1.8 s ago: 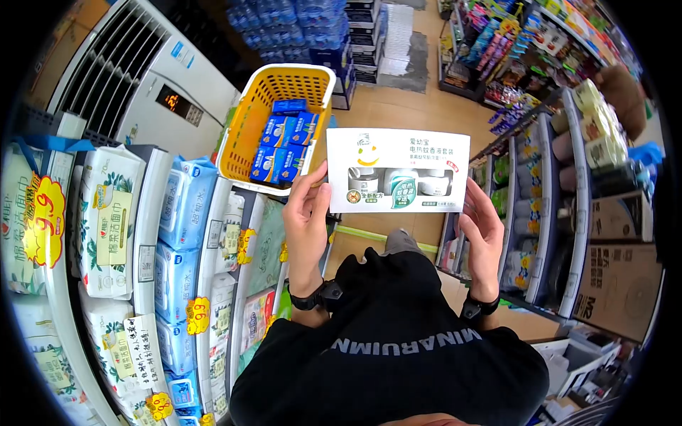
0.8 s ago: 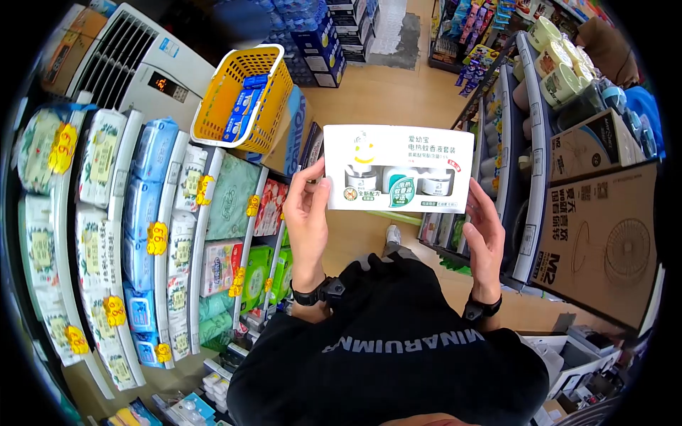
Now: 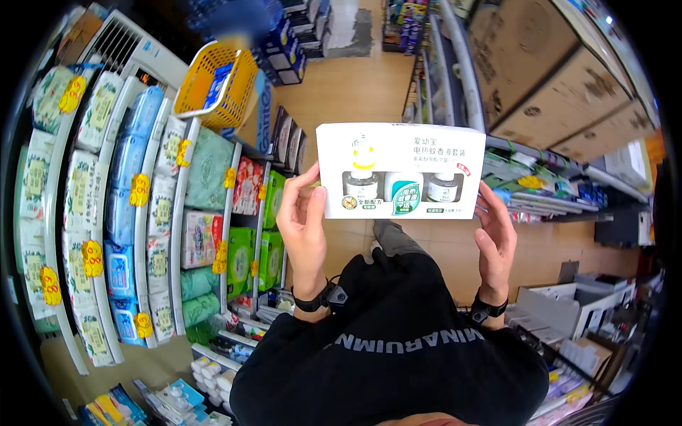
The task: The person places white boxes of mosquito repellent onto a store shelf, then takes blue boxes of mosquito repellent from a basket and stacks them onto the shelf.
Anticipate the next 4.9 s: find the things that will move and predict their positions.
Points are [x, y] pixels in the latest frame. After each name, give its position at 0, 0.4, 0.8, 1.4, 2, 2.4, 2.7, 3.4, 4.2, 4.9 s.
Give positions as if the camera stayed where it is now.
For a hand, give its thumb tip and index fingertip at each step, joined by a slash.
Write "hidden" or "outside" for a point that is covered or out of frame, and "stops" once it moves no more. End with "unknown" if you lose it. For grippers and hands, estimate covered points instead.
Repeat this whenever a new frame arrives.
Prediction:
white mosquito repellent box: [400, 173] [517, 224] [588, 239] [630, 256] [656, 227] hidden hidden [649, 139] stops
left hand: [319, 187]/[316, 168] [435, 206]/[439, 184] [543, 212]/[548, 192] [611, 237]/[615, 221] [639, 226]/[648, 199] [644, 174]/[651, 151] [640, 160]/[644, 137] [634, 140]/[636, 132] [629, 142]/[624, 127] [634, 140]/[628, 126]
right hand: [477, 231]/[482, 186] [537, 284]/[549, 246] [582, 292]/[590, 266] [616, 299]/[622, 281] [643, 266]/[651, 252] unknown

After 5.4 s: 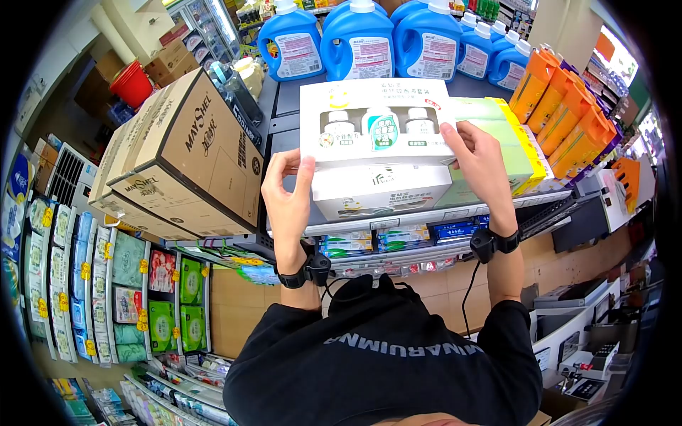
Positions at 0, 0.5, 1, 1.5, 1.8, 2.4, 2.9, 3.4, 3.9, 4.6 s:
white mosquito repellent box: [376, 122] [378, 126] [385, 146] [381, 146] [379, 142] [373, 115] [373, 114] [369, 108] stops
left hand: [308, 158]/[305, 157] [327, 172]/[310, 153] [333, 198]/[309, 162] [328, 196]/[306, 166] [328, 191]/[306, 162] [325, 159]/[310, 137] [313, 154]/[306, 138] [305, 254]/[303, 229] [238, 332]/[228, 313] [145, 374]/[141, 366]
right hand: [442, 127]/[446, 135] [434, 153]/[444, 130] [438, 186]/[455, 144] [436, 186]/[455, 149] [438, 182]/[456, 148] [428, 145]/[437, 125] [436, 150]/[448, 124] [437, 292]/[435, 256] [346, 316]/[329, 295] [164, 348]/[152, 341]

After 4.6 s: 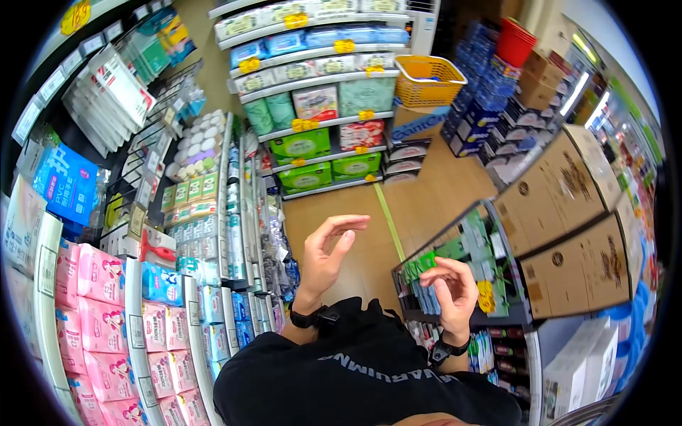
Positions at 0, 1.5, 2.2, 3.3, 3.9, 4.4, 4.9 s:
left hand: [352, 234]/[358, 220] [369, 67]/[373, 70] [382, 50]/[385, 52] [414, 60]/[414, 63] [410, 85]/[401, 90] [416, 88]/[407, 90] [417, 84]/[408, 85]
right hand: [434, 281]/[436, 259] [426, 85]/[426, 80] [405, 57]/[405, 53] [432, 72]/[431, 72] [427, 79]/[425, 81] stops

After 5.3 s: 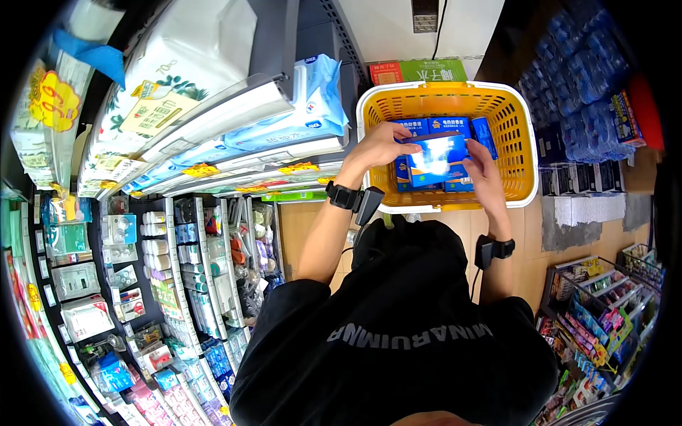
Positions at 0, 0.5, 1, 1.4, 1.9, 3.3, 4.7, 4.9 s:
blue mosquito repellent box: [438, 160] [440, 184] [388, 211] [271, 255] [201, 330] [214, 407] outside outside
left hand: [418, 151]/[406, 137] [407, 172]/[406, 147] [347, 219]/[344, 192] [251, 275]/[240, 253] [208, 348]/[194, 338] [222, 418]/[223, 424] outside outside
right hand: [464, 162]/[467, 141] [473, 194]/[477, 169] [426, 216]/[429, 192] [312, 250]/[305, 225] [212, 317]/[201, 303] [198, 397]/[200, 399] outside outside

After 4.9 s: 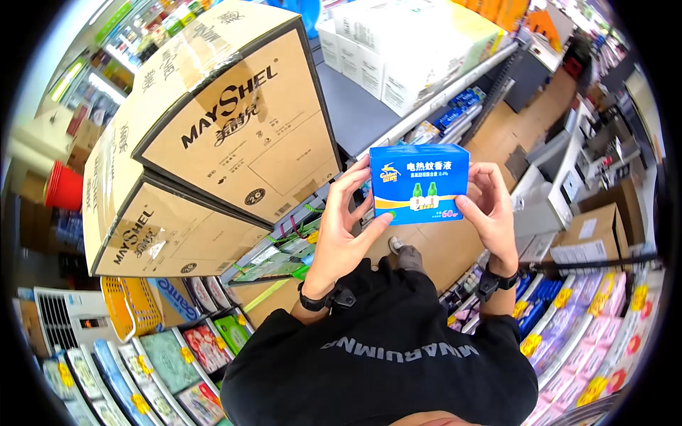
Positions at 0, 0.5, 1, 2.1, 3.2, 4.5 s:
blue mosquito repellent box: [420, 185] [400, 119] [374, 104] [301, 60] [303, 60] [337, 38]
left hand: [389, 219]/[369, 172] [392, 164]/[357, 146] [373, 144]/[344, 135] [387, 145]/[368, 133] [378, 152]/[367, 141] [416, 196]/[396, 172]
right hand: [457, 198]/[466, 171] [444, 121]/[420, 68] [400, 89]/[370, 64] [316, 48]/[297, 37] [316, 49]/[296, 44] [470, 178]/[454, 140]

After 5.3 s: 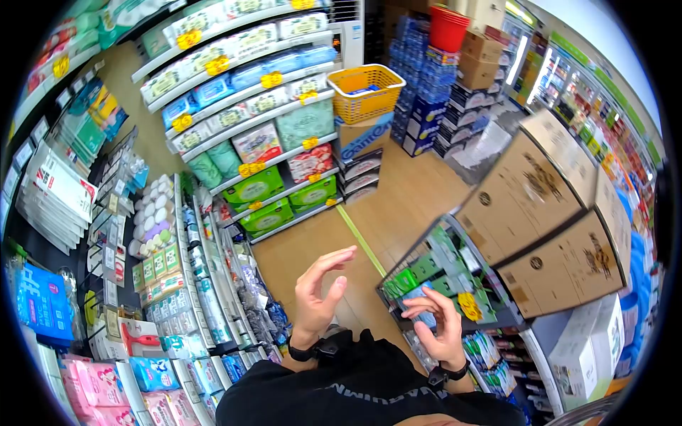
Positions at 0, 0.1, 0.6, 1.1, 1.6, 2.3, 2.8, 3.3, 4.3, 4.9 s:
left hand: [344, 279]/[347, 253] [306, 262]/[307, 237] [238, 212]/[242, 199] [234, 179]/[237, 171] [278, 120]/[281, 114] [327, 83]/[330, 81] [339, 63]/[341, 62] [351, 63]/[352, 64] [363, 81]/[361, 95] [369, 86]/[365, 100]
right hand: [415, 324]/[424, 287] [386, 302]/[390, 265] [305, 232]/[307, 202] [295, 175]/[297, 153] [331, 115]/[332, 99] [363, 89]/[365, 83] [363, 66]/[364, 61] [373, 66]/[373, 62] [384, 92]/[384, 94] [383, 94]/[384, 99]

